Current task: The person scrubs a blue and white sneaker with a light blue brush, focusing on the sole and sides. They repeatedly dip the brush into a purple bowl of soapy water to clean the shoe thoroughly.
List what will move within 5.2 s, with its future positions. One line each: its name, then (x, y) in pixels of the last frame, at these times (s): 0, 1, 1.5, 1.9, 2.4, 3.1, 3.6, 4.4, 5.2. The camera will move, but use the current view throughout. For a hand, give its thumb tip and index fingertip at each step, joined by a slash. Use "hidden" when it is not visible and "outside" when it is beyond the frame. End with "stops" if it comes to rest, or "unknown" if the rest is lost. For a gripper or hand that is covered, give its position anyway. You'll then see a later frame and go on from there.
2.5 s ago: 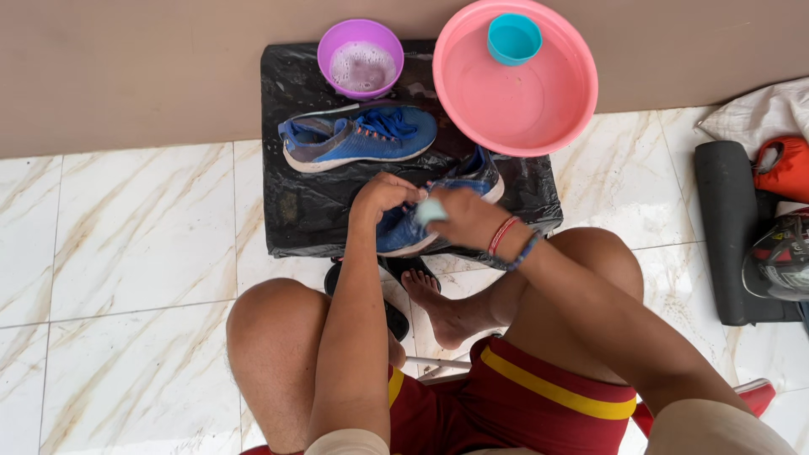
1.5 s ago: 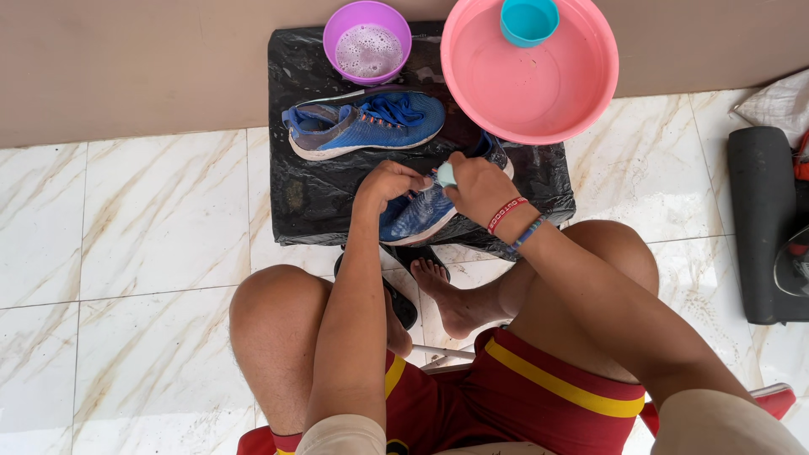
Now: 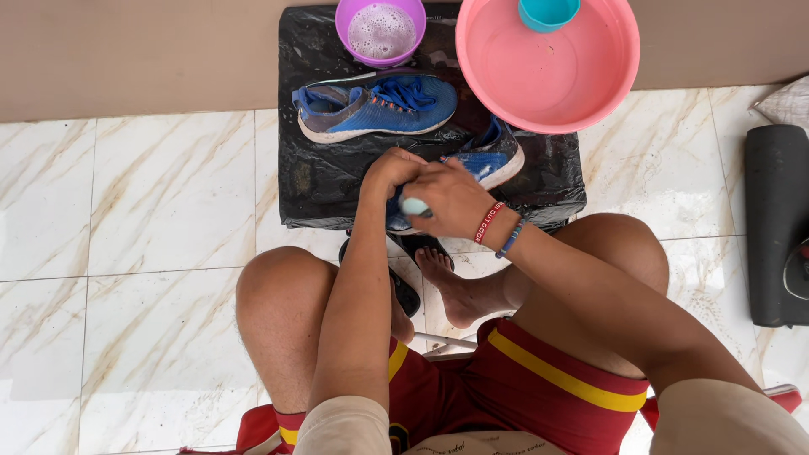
light blue scrub brush: (415, 206) (403, 239) (424, 197) (441, 199) (460, 181) (446, 184) (438, 187) (433, 196) (430, 195)
right hand: (410, 217)/(408, 204) (396, 256)/(397, 237) (417, 209)/(415, 193) (436, 212)/(427, 202) (456, 192)/(456, 183) (445, 196)/(450, 176) (435, 200)/(442, 186) (431, 212)/(434, 189) (423, 212)/(427, 192)

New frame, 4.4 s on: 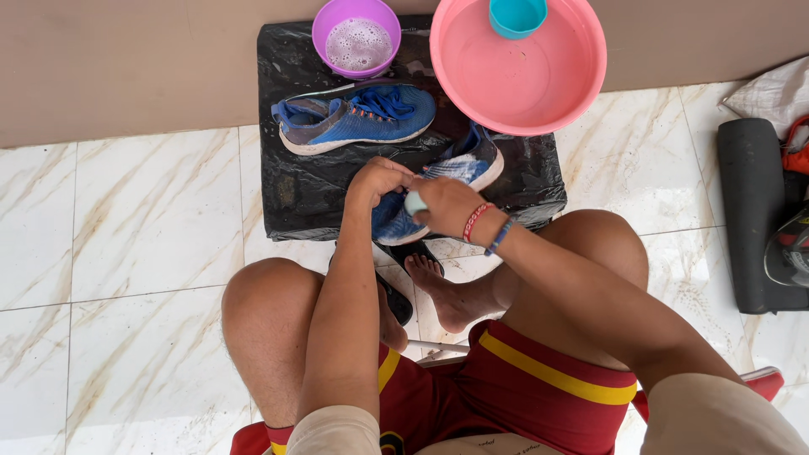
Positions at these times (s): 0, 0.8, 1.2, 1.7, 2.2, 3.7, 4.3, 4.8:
light blue scrub brush: (415, 202) (412, 202) (430, 171) (412, 202) (408, 219) (434, 206) (450, 178) (442, 167)
right hand: (414, 217)/(415, 195) (406, 218)/(409, 198) (434, 186)/(438, 167) (411, 220)/(405, 192) (413, 232)/(406, 214) (424, 220)/(423, 209) (444, 187)/(444, 174) (440, 177)/(442, 165)

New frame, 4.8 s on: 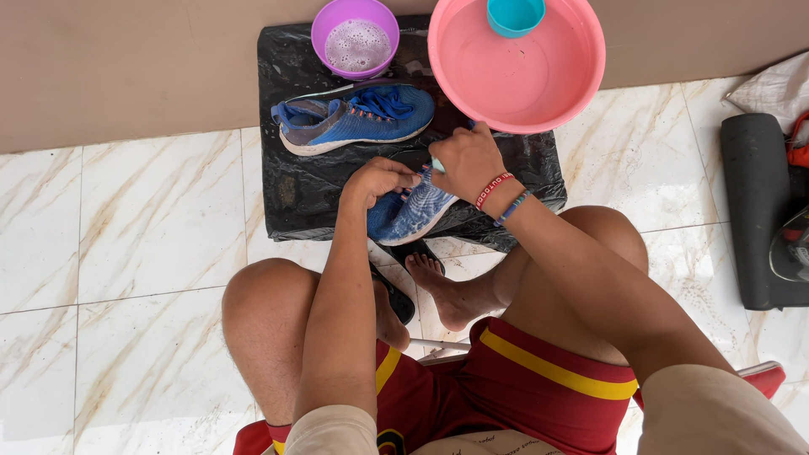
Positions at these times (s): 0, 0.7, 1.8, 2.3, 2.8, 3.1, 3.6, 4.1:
blue and white sneaker: (430, 190) (433, 187) (431, 189) (405, 175) (392, 177) stops
light blue scrub brush: (437, 164) (413, 213) (497, 134) (477, 148) (450, 166) (434, 186) (440, 168) (458, 136)
left hand: (422, 181)/(420, 177) (417, 183)/(414, 180) (436, 169)/(428, 158) (402, 147)/(395, 130) (403, 150)/(396, 139) (399, 154)/(395, 147) stops
right hand: (435, 174)/(438, 162) (410, 227)/(409, 220) (492, 130)/(502, 136) (471, 145)/(479, 146) (441, 177)/(451, 174) (424, 199)/(428, 192) (430, 181)/(435, 171) (450, 143)/(465, 138)

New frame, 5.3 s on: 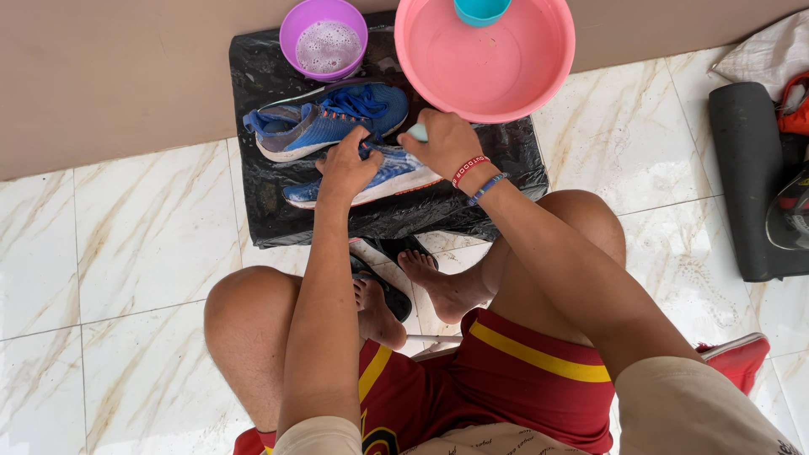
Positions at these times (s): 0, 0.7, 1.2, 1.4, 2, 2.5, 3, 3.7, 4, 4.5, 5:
blue and white sneaker: (372, 176) (372, 179) (382, 182) (391, 151) (384, 143) (379, 153) (388, 145) (378, 156) (375, 156) (370, 155) (368, 151)
light blue scrub brush: (418, 131) (442, 111) (450, 93) (467, 78) (463, 83) (459, 91) (476, 116) (483, 118) (460, 115) (478, 133) (481, 157)
left hand: (375, 156)/(373, 146) (408, 145)/(392, 138) (428, 154)/(417, 149) (410, 132)/(398, 132) (385, 103)/(327, 46) (407, 163)/(387, 111) (424, 157)/(399, 107) (429, 167)/(416, 120) (425, 165)/(413, 118) (418, 159)/(400, 115) (411, 158)/(391, 110)
right hand: (405, 138)/(425, 131) (428, 98)/(453, 110) (437, 84)/(461, 96) (456, 70)/(479, 85) (461, 70)/(477, 89) (447, 82)/(467, 94) (458, 115)/(478, 121) (472, 130)/(484, 123) (448, 128)/(458, 124) (469, 145)/(480, 137) (464, 152)/(480, 154)

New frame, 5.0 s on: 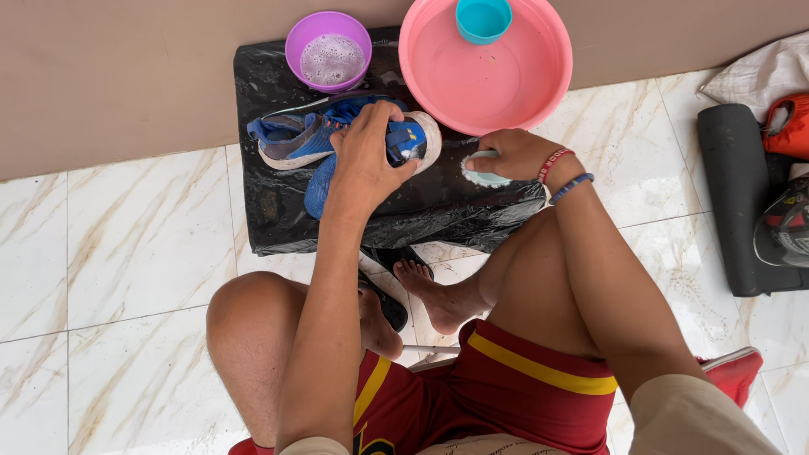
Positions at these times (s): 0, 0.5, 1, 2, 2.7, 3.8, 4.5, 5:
blue and white sneaker: (375, 161) (372, 155) (370, 150) (376, 141) stops
light blue scrub brush: (484, 169) (462, 143) (448, 172) (447, 169) (444, 124) (408, 130) (405, 138) (424, 105)
left hand: (417, 168)/(400, 122) (411, 152)/(392, 110) (404, 150)/(382, 107) (406, 136)/(368, 94) (388, 138)/(364, 92) (381, 153)/(377, 96) (389, 154)/(375, 92) (386, 146)/(384, 91)
right hand: (468, 164)/(483, 166) (464, 138)/(466, 140) (445, 173)/(453, 170) (441, 167)/(446, 165) (438, 129)/(449, 116) (396, 144)/(411, 124) (393, 150)/(410, 141) (423, 104)/(433, 108)

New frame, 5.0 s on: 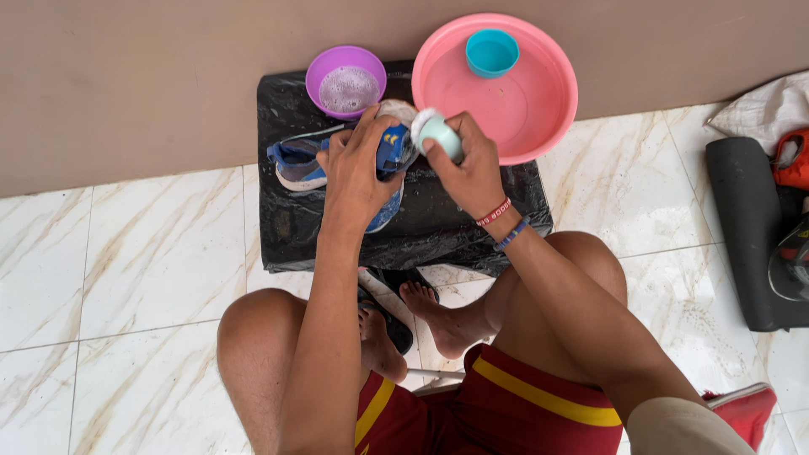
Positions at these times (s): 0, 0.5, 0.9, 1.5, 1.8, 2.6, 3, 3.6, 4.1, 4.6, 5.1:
light blue scrub brush: (435, 135) (413, 166) (416, 165) (426, 151) (425, 151) (434, 146) (418, 154) (417, 164) (428, 143) (405, 180) (417, 159)
left hand: (398, 172)/(397, 121) (391, 171)/(389, 119) (392, 175)/(392, 121) (398, 178)/(399, 124) (396, 178)/(391, 124) (397, 164)/(379, 111) (400, 167)/(381, 112) (381, 130)/(381, 118) (383, 130)/(375, 120) (381, 128)/(373, 117) (387, 128)/(380, 115)
right hand: (433, 135)/(443, 138) (407, 170)/(418, 169) (411, 164)/(422, 163) (414, 152)/(426, 152) (415, 154)/(427, 152) (423, 147)/(436, 148) (404, 162)/(418, 156) (404, 172)/(415, 167) (414, 156)/(431, 148) (392, 199)/(404, 192) (403, 176)/(420, 172)

